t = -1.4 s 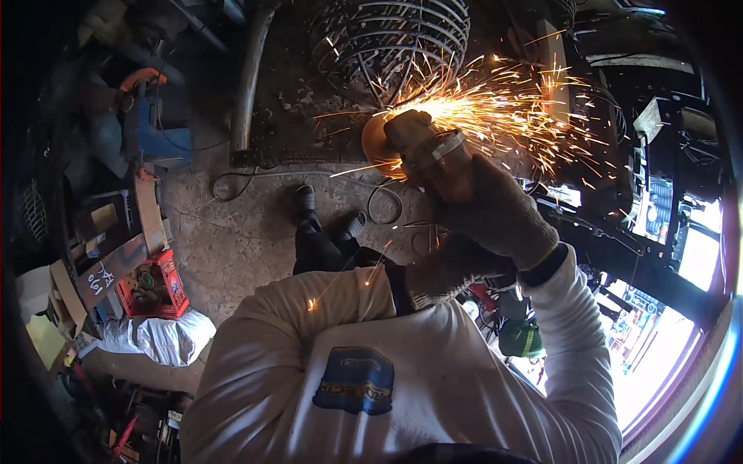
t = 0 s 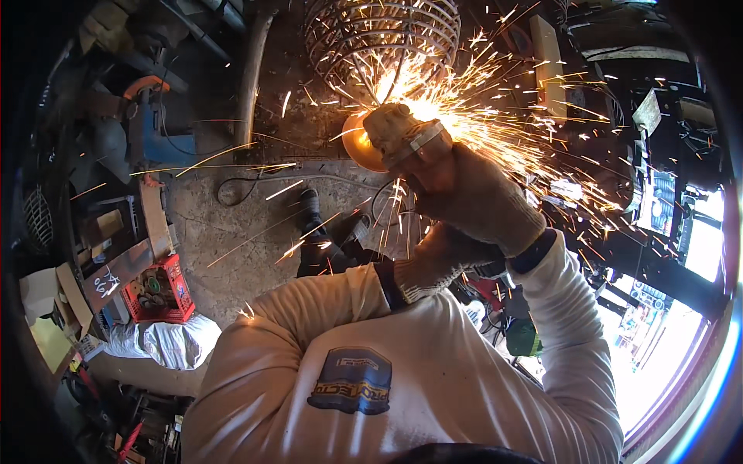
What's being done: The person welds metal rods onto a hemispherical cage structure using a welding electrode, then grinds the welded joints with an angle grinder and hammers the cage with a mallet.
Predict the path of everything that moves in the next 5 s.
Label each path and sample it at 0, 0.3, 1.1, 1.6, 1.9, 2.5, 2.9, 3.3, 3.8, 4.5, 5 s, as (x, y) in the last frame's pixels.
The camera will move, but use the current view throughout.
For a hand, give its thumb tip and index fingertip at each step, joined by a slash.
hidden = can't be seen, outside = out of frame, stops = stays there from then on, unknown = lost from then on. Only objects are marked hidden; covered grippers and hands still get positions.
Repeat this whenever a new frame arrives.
orange and black angle grinder: (428, 165) (449, 177) (433, 166) (430, 166) (434, 167) (444, 169) (436, 165) (436, 167) (460, 178) (560, 169) (522, 110)
left hand: (499, 258)/(501, 233) (508, 265)/(512, 246) (502, 263)/(505, 235) (500, 264)/(504, 233) (493, 262)/(504, 236) (506, 266)/(510, 243) (501, 260)/(502, 232) (504, 260)/(509, 232) (504, 272)/(506, 248) (536, 250)/(531, 223) (511, 208)/(498, 167)
right hand: (426, 210)/(437, 165) (441, 218)/(458, 175) (435, 206)/(429, 165) (427, 204)/(423, 163) (432, 209)/(434, 163) (440, 208)/(442, 163) (432, 207)/(427, 164) (432, 202)/(428, 162) (445, 216)/(464, 169) (571, 177)/(539, 143) (492, 117)/(490, 115)

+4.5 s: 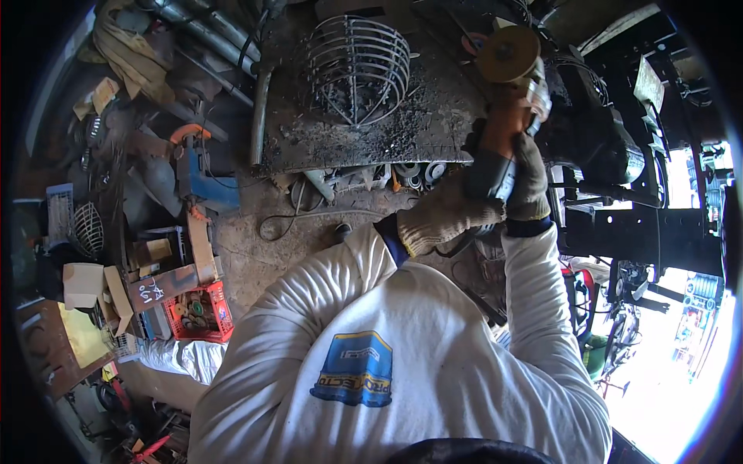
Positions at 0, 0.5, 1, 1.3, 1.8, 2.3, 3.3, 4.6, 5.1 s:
orange and black angle grinder: (503, 130) (471, 98) (461, 88) (466, 94) (466, 92) stops
hemispherical metal rod cage: (359, 67) (359, 67) (353, 71) (362, 79) (364, 83) (362, 85) (355, 86) (357, 88) (345, 84)
left hand: (501, 213)/(501, 195) (484, 189)/(466, 155) (340, 20)/(326, 9) (356, 20)/(330, 25) (355, 20)/(335, 37) (359, 21)/(328, 37) (342, 20)/(318, 35) (354, 22)/(324, 41) (343, 14)/(311, 37)
right hand: (522, 137)/(491, 120) (454, 114)/(458, 116) (448, 105)/(458, 107) (449, 112)/(472, 106) (449, 112)/(473, 102) (460, 103)/(476, 98) (397, 117)/(402, 118) (433, 95)/(468, 74) (401, 120)/(430, 100)

